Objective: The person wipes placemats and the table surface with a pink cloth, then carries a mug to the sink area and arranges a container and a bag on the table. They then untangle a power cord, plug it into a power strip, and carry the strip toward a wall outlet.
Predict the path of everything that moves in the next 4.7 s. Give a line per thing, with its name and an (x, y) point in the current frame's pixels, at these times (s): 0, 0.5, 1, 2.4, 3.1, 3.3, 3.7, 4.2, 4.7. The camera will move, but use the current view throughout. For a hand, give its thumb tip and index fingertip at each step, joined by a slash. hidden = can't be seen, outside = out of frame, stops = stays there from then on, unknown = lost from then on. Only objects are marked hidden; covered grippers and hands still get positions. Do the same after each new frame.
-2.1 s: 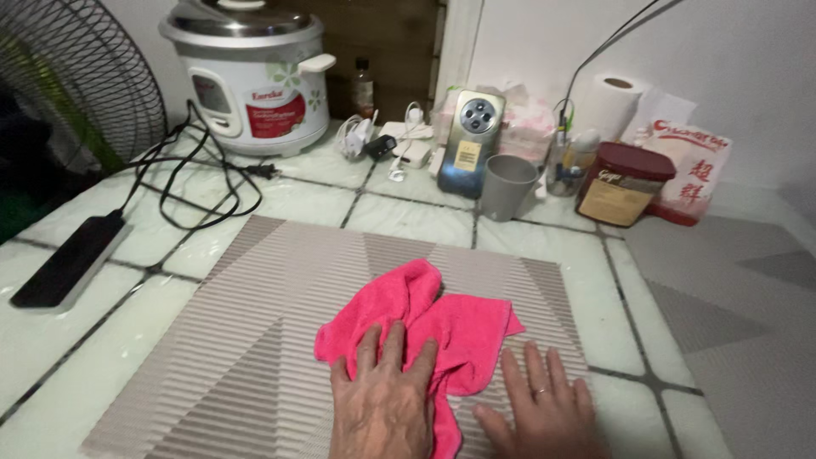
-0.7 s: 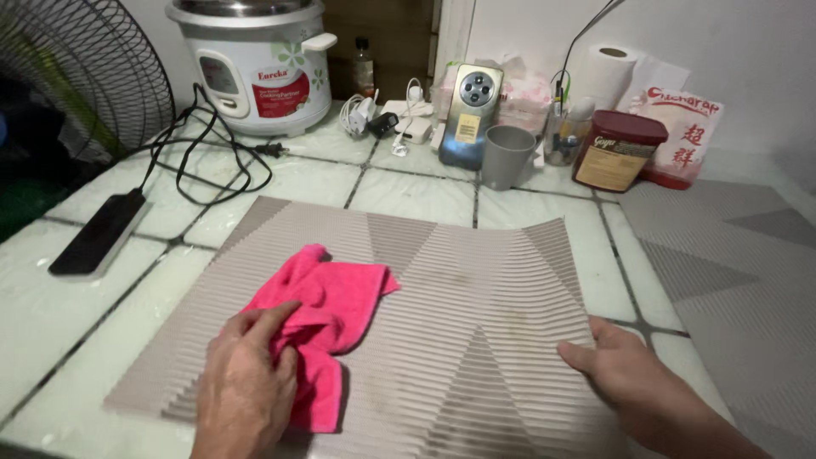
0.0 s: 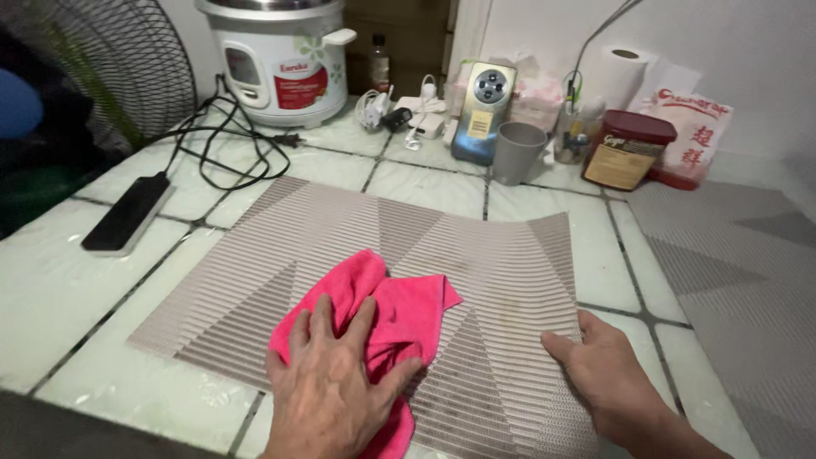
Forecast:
pink cloth: (372, 325) (381, 299) (417, 292) (220, 261) (421, 269) (363, 247) (350, 261) (342, 234) (426, 219)
gray striped placemat: (389, 312) (367, 274) stops
left hand: (414, 368)/(366, 296) (363, 338)/(371, 280) (404, 345)/(415, 285) (207, 297)/(207, 249) (407, 298)/(423, 257) (362, 275)/(368, 230) (271, 267)/(257, 239) (273, 289)/(258, 256) (302, 287)/(266, 257)
right hand: (547, 326)/(546, 329) (478, 379)/(529, 328) (459, 362)/(504, 309) (447, 348)/(479, 286) (473, 385)/(505, 335) (457, 361)/(492, 298) (399, 305)/(407, 272) (283, 280)/(324, 225) (409, 248)/(430, 220)

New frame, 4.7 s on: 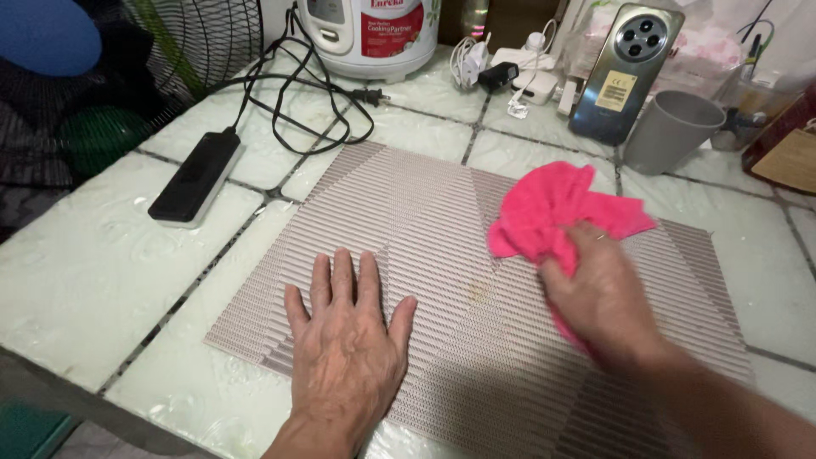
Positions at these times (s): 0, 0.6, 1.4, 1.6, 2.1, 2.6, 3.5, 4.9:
pink cloth: (561, 223) (451, 197) (692, 242) (729, 267) (591, 270) (557, 350) (591, 377) (523, 286)
gray striped placemat: (491, 280) (491, 280) (491, 280) (491, 280) (491, 280) (491, 280) (491, 280) (507, 308)
left hand: (409, 302)/(362, 254) (411, 301)/(363, 248) (415, 306)/(367, 250) (416, 310)/(368, 253) (416, 307)/(370, 252) (419, 302)/(377, 250) (585, 433)/(601, 366) (526, 359)/(539, 295)
right hand: (538, 259)/(563, 223) (397, 245)/(425, 196) (669, 271)/(690, 253) (708, 295)/(731, 278) (574, 325)/(580, 284) (658, 322)/(659, 281) (679, 383)/(687, 348) (675, 378)/(695, 341)

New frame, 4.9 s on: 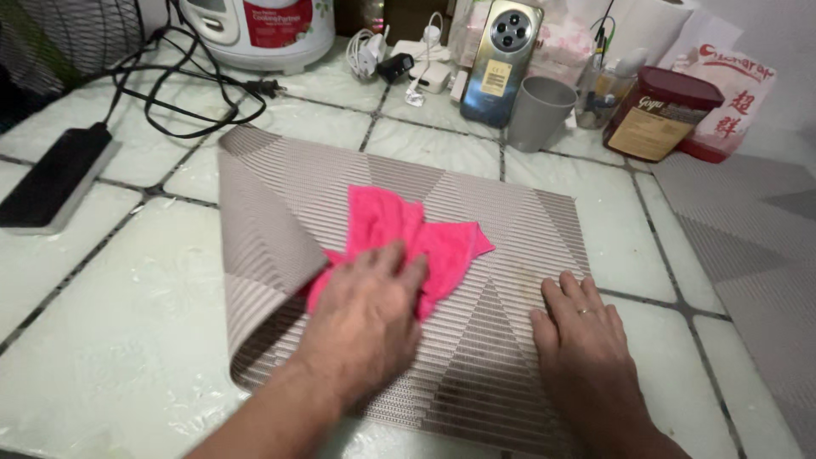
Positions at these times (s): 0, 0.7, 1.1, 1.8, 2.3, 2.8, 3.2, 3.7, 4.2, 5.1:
pink cloth: (398, 249) (293, 194) (440, 247) (311, 173) (423, 188) (507, 199) (522, 219) (531, 235) (661, 299) (675, 350)
gray striped placemat: (395, 274) (355, 270) stops
left hand: (407, 315)/(416, 256) (316, 214)/(321, 201) (481, 288)/(484, 235) (328, 192)/(323, 169) (438, 217)/(425, 177) (537, 246)/(524, 200) (454, 204)/(452, 167) (438, 269)/(422, 228) (447, 276)/(428, 229) (470, 346)/(453, 289)
right hand: (538, 314)/(554, 282) (518, 323)/(548, 287) (488, 319)/(516, 269) (470, 321)/(507, 275) (469, 322)/(510, 268) (473, 332)/(522, 271) (543, 269)/(585, 246) (514, 292)/(530, 257) (670, 355)/(689, 309) (675, 406)/(702, 379)

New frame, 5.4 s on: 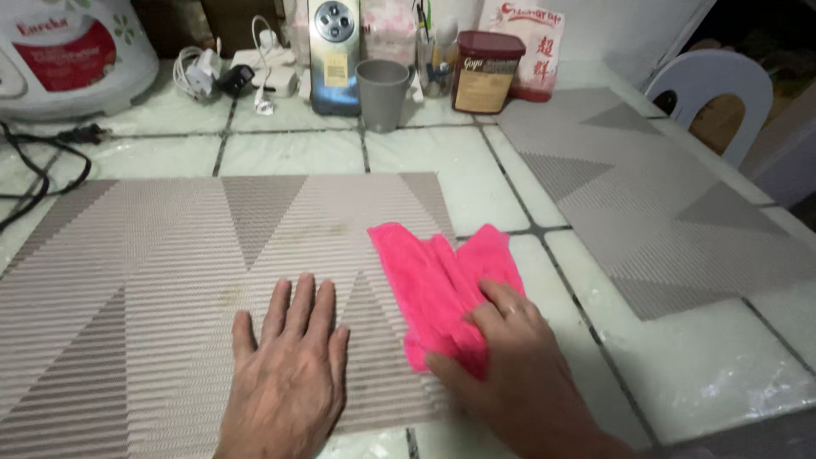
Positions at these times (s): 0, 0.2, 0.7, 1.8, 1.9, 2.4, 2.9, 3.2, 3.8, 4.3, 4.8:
pink cloth: (449, 291) (490, 282) (521, 321) (798, 219) (794, 216) (775, 235) (791, 243) (755, 272) (763, 279) (762, 284) (754, 283)
gray striped placemat: (637, 185) (637, 185) (637, 185) (637, 185) (637, 185) (637, 185) (637, 185) (620, 192) (633, 200) (651, 202) (669, 205)
left hand: (340, 329)/(322, 281) (342, 331)/(324, 284) (351, 347)/(330, 297) (697, 309)/(678, 263) (703, 295)/(672, 261) (699, 295)/(657, 250) (728, 294)/(680, 258) (680, 240)/(633, 233) (604, 232)/(589, 249) (614, 236)/(594, 244) (622, 247)/(588, 233)
right hand: (441, 358)/(472, 319) (505, 323)/(526, 288) (564, 372)/(559, 323) (805, 243)/(809, 229) (800, 238)/(808, 221) (762, 271)/(773, 237) (783, 271)/(786, 254) (805, 219)/(803, 231) (796, 224)/(787, 233) (799, 236)/(808, 248) (798, 246)/outside

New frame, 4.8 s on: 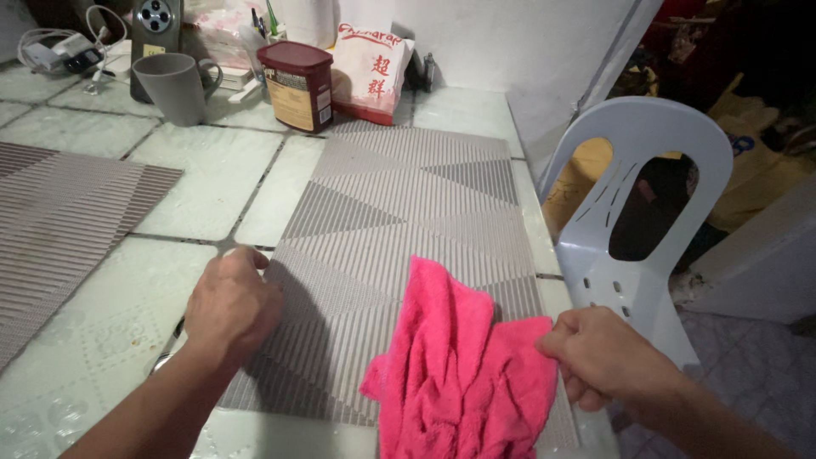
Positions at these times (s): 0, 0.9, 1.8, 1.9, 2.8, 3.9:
pink cloth: (462, 372) (455, 379) (498, 356) (535, 331) (616, 305) (427, 322)
left hand: (271, 286)/(256, 262) (290, 319)/(289, 266) (318, 341)/(282, 293) (319, 340)/(284, 294) (312, 346)/(278, 301) (269, 376)/(247, 317)
right hand: (538, 338)/(557, 360) (542, 337)/(566, 327) (530, 356)/(520, 328) (557, 306)/(544, 290) (547, 248)/(538, 229) (413, 347)/(409, 297)

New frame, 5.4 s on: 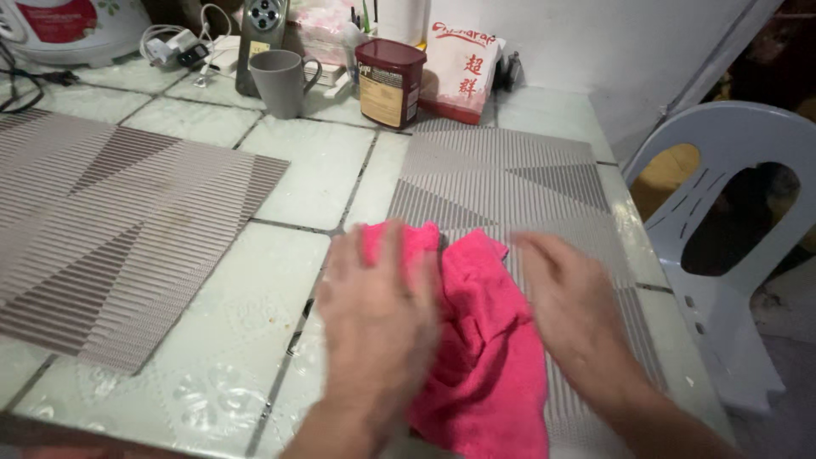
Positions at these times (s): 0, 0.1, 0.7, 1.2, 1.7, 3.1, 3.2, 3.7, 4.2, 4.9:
pink cloth: (462, 325) (442, 304) (359, 289) (411, 254) (400, 239) (405, 192) (407, 189) (395, 161) (417, 162) (509, 187)
left hand: (424, 261)/(391, 230) (489, 291)/(434, 222) (358, 286)/(370, 255) (411, 265)/(440, 221) (391, 262)/(418, 224) (420, 217)/(426, 184) (421, 208)/(426, 178) (386, 161)/(409, 144) (425, 176)/(437, 147) (523, 203)/(537, 174)
right hand: (522, 252)/(515, 244) (549, 280)/(538, 266) (505, 306)/(515, 282) (479, 318)/(499, 300) (462, 335)/(490, 299) (460, 336)/(470, 310) (468, 323)/(473, 310) (460, 305)/(465, 303) (449, 298)/(451, 292) (442, 294)/(457, 283)

